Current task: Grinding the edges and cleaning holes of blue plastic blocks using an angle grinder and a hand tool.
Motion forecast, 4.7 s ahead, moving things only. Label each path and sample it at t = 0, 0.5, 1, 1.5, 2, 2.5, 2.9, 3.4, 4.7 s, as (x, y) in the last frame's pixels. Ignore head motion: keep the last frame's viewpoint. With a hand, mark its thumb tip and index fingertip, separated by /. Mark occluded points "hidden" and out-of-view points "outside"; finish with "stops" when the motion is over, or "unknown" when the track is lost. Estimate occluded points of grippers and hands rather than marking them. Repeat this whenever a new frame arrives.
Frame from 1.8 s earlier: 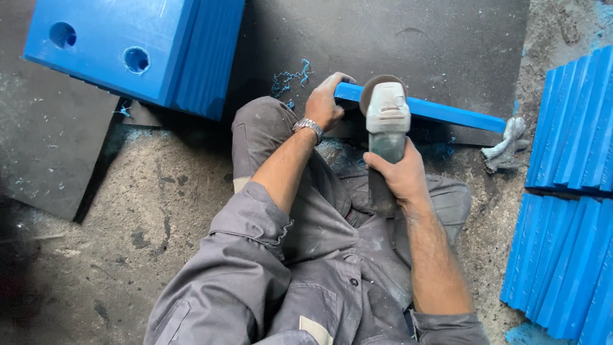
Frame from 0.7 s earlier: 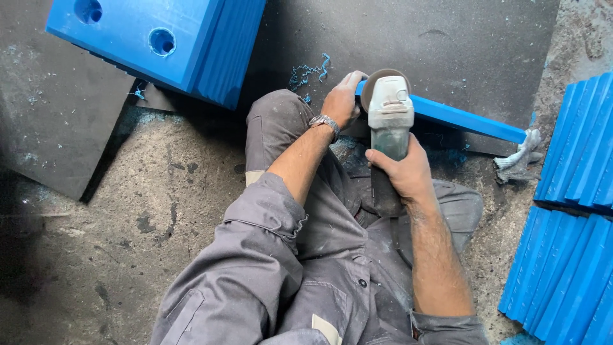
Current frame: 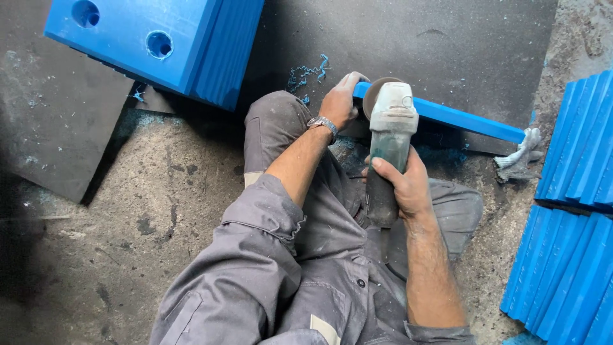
blue plastic block with four holes: (439, 113) (432, 118) (442, 119) (430, 114) (409, 114) (534, 99) (483, 124) (474, 129) (470, 128)
angle grinder: (389, 147) (445, 171) (530, 217) (502, 252) (490, 268) (499, 276) (507, 253) (526, 235) (515, 226)
left hand: (353, 105)/(363, 81) (348, 105)/(361, 85) (375, 105)/(375, 78) (446, 120)/(458, 105) (474, 136)/(483, 128) (496, 91)/(517, 56) (429, 122)/(455, 105) (436, 146)/(460, 115) (433, 144)/(459, 118)
right hand: (375, 161)/(382, 144) (438, 177)/(432, 166) (533, 217)/(518, 206) (500, 259)/(494, 239) (487, 278)/(476, 256) (483, 285)/(488, 262) (490, 263)/(490, 241) (502, 241)/(501, 225) (490, 234)/(494, 217)

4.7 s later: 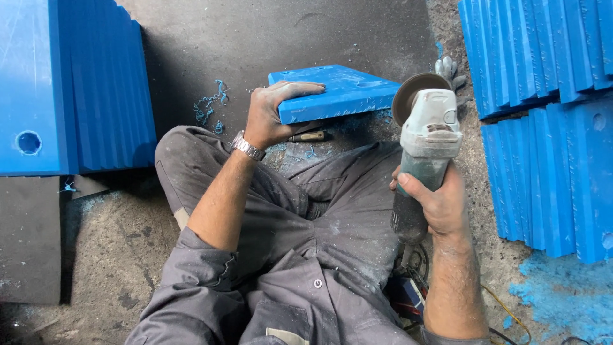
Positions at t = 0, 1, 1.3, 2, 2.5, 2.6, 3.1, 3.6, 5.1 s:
angle grinder: (423, 159) (422, 164) (382, 166) (413, 164) (364, 173) (388, 170) (331, 176) (332, 179) (441, 195)
left hand: (319, 121)/(320, 90) (321, 121)/(321, 92) (320, 121)/(320, 90) (318, 121)/(317, 91) (314, 124)/(313, 89) (314, 122)/(314, 91) (316, 123)/(312, 94) (315, 123)/(314, 96) (324, 134)/(321, 99)
right hand: (402, 178)/(407, 159) (401, 179)/(406, 164) (360, 190)/(367, 173) (394, 182)/(398, 165) (340, 197)/(348, 179) (363, 190)/(368, 175) (311, 204)/(326, 173) (315, 200)/(327, 177) (440, 201)/(436, 175)

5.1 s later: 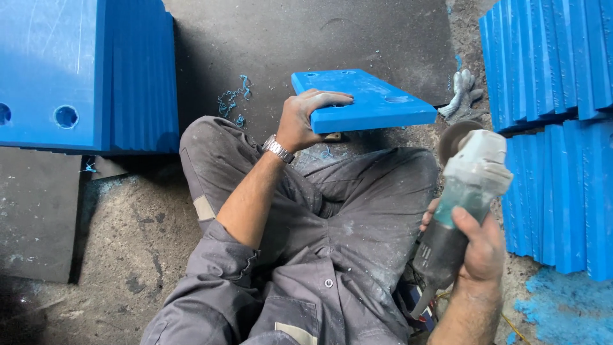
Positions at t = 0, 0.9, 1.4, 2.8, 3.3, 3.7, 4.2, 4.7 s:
blue plastic block with four holes: (362, 99) (370, 84) (363, 18) (338, 84) (349, 81) (339, 112) (337, 86) (323, 96)
angle grinder: (462, 204) (511, 203) (497, 225) (423, 190) (487, 209) (468, 205) (469, 203) (471, 198)
left hand: (347, 135)/(348, 100) (347, 114)/(348, 79) (399, 15)/outside (282, 105)/(280, 82) (294, 100)/(300, 75) (318, 129)/(340, 103) (314, 104)/(338, 78) (303, 125)/(332, 102)
right hand: (461, 210)/(457, 184) (502, 203)/(482, 188) (481, 221)/(464, 212) (416, 208)/(409, 192) (467, 228)/(478, 209) (429, 219)/(467, 212) (426, 217)/(457, 206) (431, 203)/(454, 200)

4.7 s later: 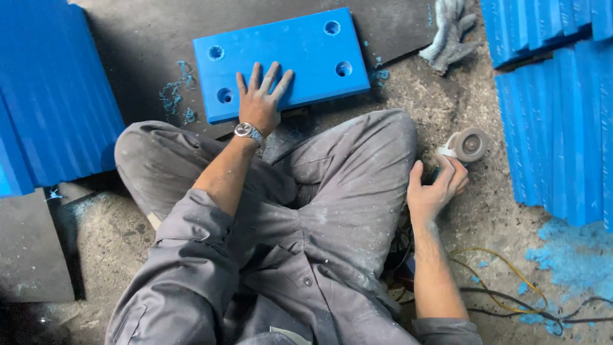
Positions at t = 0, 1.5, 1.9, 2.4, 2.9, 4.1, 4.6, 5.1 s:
blue plastic block with four holes: (282, 64) (282, 79) (284, 84) stops
angle grinder: (450, 165) (416, 176) stops
small deburring hand tool: hidden (293, 135) (359, 89) (358, 83) (339, 91) (357, 39) (348, 49) (328, 57)
left hand: (268, 101)/(292, 70) (282, 101)/(283, 79) (302, 125)/(315, 93) (295, 119)/(313, 90) (297, 118)/(314, 89) (300, 120)/(312, 91) (292, 118)/(311, 93) (297, 121)/(311, 93)
right hand: (420, 163)/(443, 156) (303, 139)/(298, 128) (357, 93)/(360, 83) (354, 87)/(361, 82) (336, 95)/(350, 93) (349, 41)/(356, 35) (343, 49)/(351, 44) (331, 58)/(341, 49)

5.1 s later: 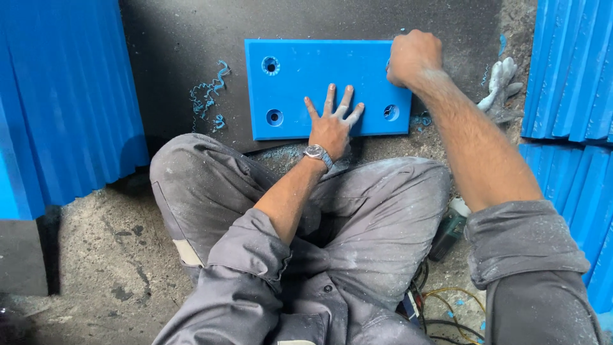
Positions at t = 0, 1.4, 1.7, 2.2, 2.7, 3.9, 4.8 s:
small deburring hand tool: (389, 67) (415, 54) (410, 73) (405, 54) hidden (277, 40) (276, 43)
left hand: (339, 132)/(363, 106) (340, 131)/(364, 102) (341, 131)/(364, 102) (340, 134)/(363, 103) (343, 132)/(363, 99) (320, 111)/(332, 89) (324, 110)/(335, 87)
right hand: (394, 71)/(408, 65) (412, 56)/(427, 47) (407, 73)/(421, 70) (401, 54)/(421, 49) (393, 52)/(403, 37) (281, 42)/(281, 32) (282, 33)/(275, 33)

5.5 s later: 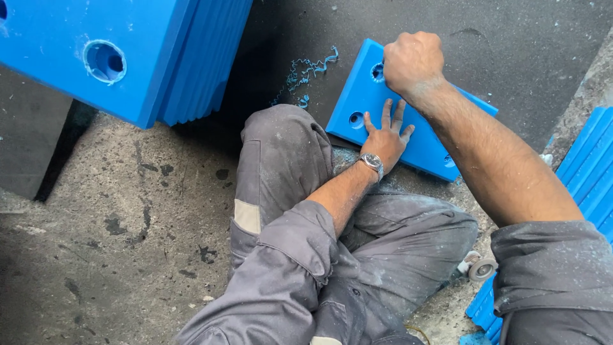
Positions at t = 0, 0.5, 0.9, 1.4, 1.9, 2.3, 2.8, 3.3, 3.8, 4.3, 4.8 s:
small deburring hand tool: (395, 73) (397, 80) (393, 70) (389, 58) (383, 103) (380, 103) (384, 103) (387, 103) (480, 191) (474, 244) hidden
left hand: (396, 141)/(412, 127) (396, 141)/(414, 127) (396, 140)/(412, 123) (395, 139)/(412, 125) (401, 151)/(409, 131) (398, 158)/(405, 138) (412, 140)/(408, 117) (408, 155)/(418, 134) (407, 158)/(417, 146) (377, 149)/(407, 129) (389, 164)/(417, 143)
right hand: (394, 66)/(400, 64) (398, 84)/(418, 79) (377, 80)/(383, 74) (389, 54)/(415, 39) (376, 107)/(391, 96) (376, 108)/(391, 108) (360, 113)/(362, 112) (382, 104)/(415, 98) (472, 194)/(478, 191) (471, 241)/(479, 240) (460, 251)/(455, 245)

